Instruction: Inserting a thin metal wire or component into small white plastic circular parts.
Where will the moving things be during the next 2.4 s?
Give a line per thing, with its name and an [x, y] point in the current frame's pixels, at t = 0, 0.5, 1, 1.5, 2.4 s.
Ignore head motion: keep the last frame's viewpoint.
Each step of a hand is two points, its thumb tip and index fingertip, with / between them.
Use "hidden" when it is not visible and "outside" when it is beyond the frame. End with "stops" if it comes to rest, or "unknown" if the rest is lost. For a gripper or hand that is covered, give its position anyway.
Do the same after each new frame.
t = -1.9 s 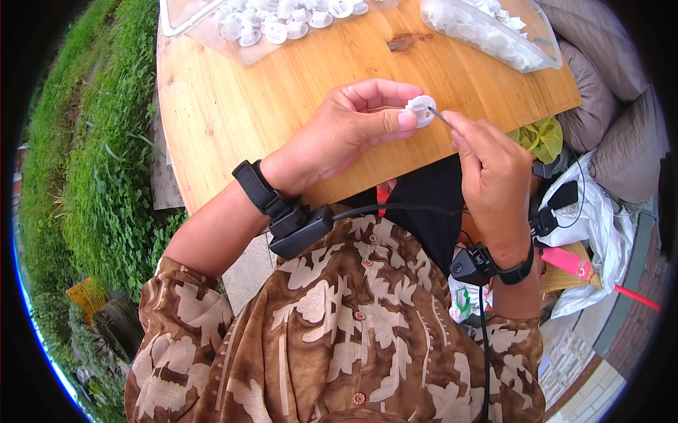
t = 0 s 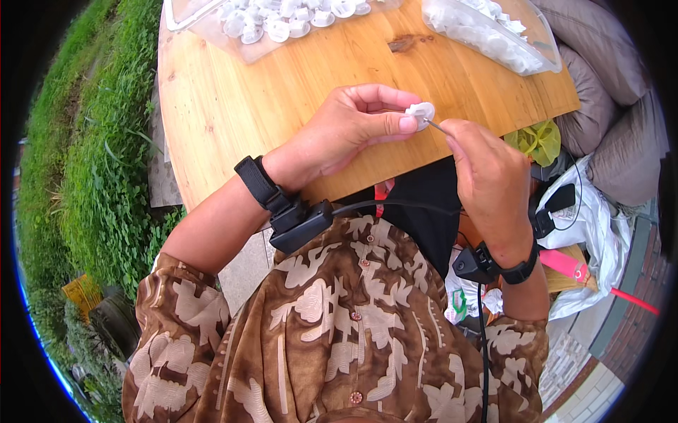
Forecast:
right hand: [460, 145]/[454, 131] [456, 154]/[442, 123] [459, 157]/[447, 129] [455, 153]/[444, 126] [443, 135]/[432, 126]

